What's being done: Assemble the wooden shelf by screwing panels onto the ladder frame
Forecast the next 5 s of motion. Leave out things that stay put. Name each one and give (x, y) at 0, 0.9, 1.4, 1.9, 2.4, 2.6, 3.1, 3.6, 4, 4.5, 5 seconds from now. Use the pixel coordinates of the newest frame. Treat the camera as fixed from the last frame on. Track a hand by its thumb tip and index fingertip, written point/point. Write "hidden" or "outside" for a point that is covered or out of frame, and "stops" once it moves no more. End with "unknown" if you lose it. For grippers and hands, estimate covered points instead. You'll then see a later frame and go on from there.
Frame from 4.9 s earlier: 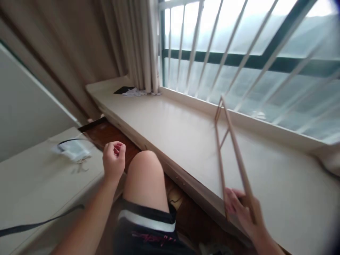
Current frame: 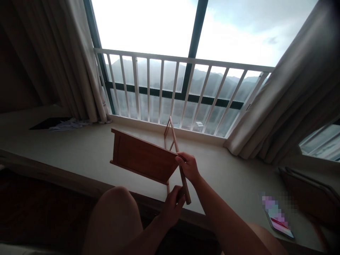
wooden ladder frame: (172, 145) (168, 148) (170, 148) (171, 147) (172, 146) (171, 145) (171, 145) (174, 148) (177, 148) (183, 147) (188, 147)
wooden shelf panel: (144, 157) (142, 170) (142, 171) (142, 171) (140, 170) (139, 169) (139, 167) (142, 169) (141, 174) (152, 179) (173, 184)
left hand: (184, 196)/(185, 196) (182, 198)/(182, 192) (180, 201)/(182, 194) (182, 202)/(179, 191) (170, 165)/(169, 160) (169, 163)/(167, 162) (166, 162)/(165, 162) (167, 170)/(165, 170) (168, 175)/(165, 176) (182, 179)/(177, 179) (197, 180)/(191, 181)
right hand: (177, 157)/(175, 158) (169, 159)/(168, 160) (170, 161)/(169, 162) (170, 161)/(169, 161) (170, 162)/(169, 160) (170, 163)/(171, 154) (179, 158)/(171, 158) (183, 162)/(183, 164) (185, 162)/(185, 163) (191, 161)/(191, 162) (194, 153)/(195, 156)

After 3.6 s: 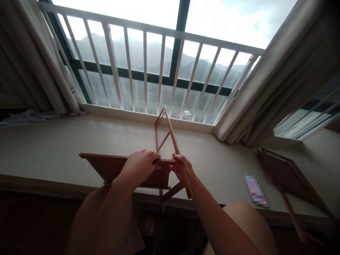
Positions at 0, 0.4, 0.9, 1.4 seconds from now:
wooden ladder frame: (165, 140) (168, 141) (174, 139) (180, 138)
wooden shelf panel: (126, 170) (125, 175) (140, 180) (166, 183)
left hand: (158, 167)/(155, 167) (159, 173)/(156, 173) (175, 175)/(170, 176) (191, 174)/(185, 175)
right hand: (176, 156)/(175, 158) (177, 155)/(178, 156) (183, 153)/(184, 155) (187, 144)/(188, 148)

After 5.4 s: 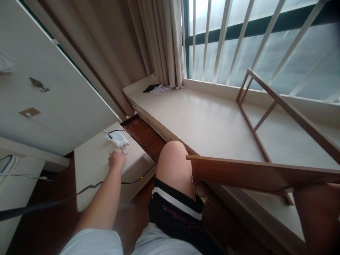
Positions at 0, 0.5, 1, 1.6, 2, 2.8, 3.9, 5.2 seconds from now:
wooden ladder frame: hidden hidden (291, 111) (316, 112) outside outside outside outside
wooden shelf panel: hidden hidden (250, 169) (233, 166) (245, 165) (253, 167) (267, 176) (287, 182)
small metal screw: hidden (124, 148) outside outside outside outside outside outside
left hand: (123, 154)/(120, 153) (121, 148)/(120, 149) outside outside outside outside outside outside

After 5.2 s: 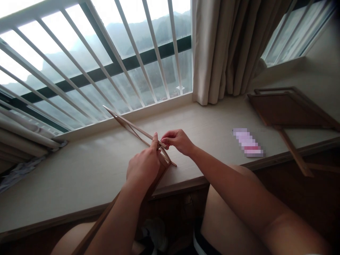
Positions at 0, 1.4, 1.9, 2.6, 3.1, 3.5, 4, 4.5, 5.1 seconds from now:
wooden ladder frame: (135, 132) (131, 131) (130, 132) (124, 134) (110, 137) (109, 138) (110, 139) stops
wooden shelf panel: (125, 198) (126, 200) (121, 195) (109, 204) (93, 220) (91, 222) (92, 220) (91, 222) (91, 224)
left hand: (157, 153)/(155, 136) (156, 151)/(153, 134) (152, 147)/(153, 132) (150, 153)/(149, 134) (140, 161)/(142, 140) (141, 161)/(142, 140) (138, 163)/(143, 140) (139, 163)/(141, 140) (140, 161)/(140, 139)
right hand: (162, 141)/(161, 141) (159, 139)/(158, 139) (162, 139)/(157, 134) (155, 149)/(153, 137) (147, 156)/(145, 143) (147, 158)/(146, 144) (148, 146)/(149, 146) (147, 142)/(150, 152) (149, 142)/(148, 146)

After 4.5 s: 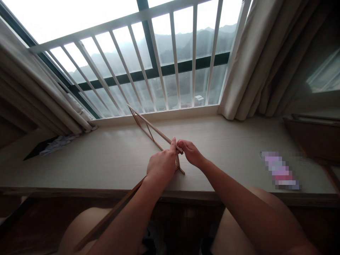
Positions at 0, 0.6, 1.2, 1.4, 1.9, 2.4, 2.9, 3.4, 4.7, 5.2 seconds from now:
wooden ladder frame: (150, 132) (150, 132) (150, 132) (150, 132) (150, 131) (149, 132) (151, 132) (150, 133) (151, 133) (143, 138)
wooden shelf panel: (126, 198) (126, 200) (126, 199) (127, 199) (126, 200) (126, 200) (128, 200) (127, 200) (145, 190) (157, 181)
left hand: (169, 159)/(173, 139) (170, 157)/(173, 137) (169, 158)/(175, 138) (170, 158)/(175, 138) (171, 157)/(176, 138) (173, 156)/(175, 138) (171, 157)/(175, 137) (174, 158)/(176, 138) (70, 177)/(74, 176) outside
right hand: (180, 142)/(178, 151) (182, 143)/(178, 146) (180, 145)/(178, 148) (184, 141)/(180, 152) (182, 148)/(179, 148) (180, 143)/(177, 147) (183, 146)/(181, 142) (175, 160)/(174, 154) stops

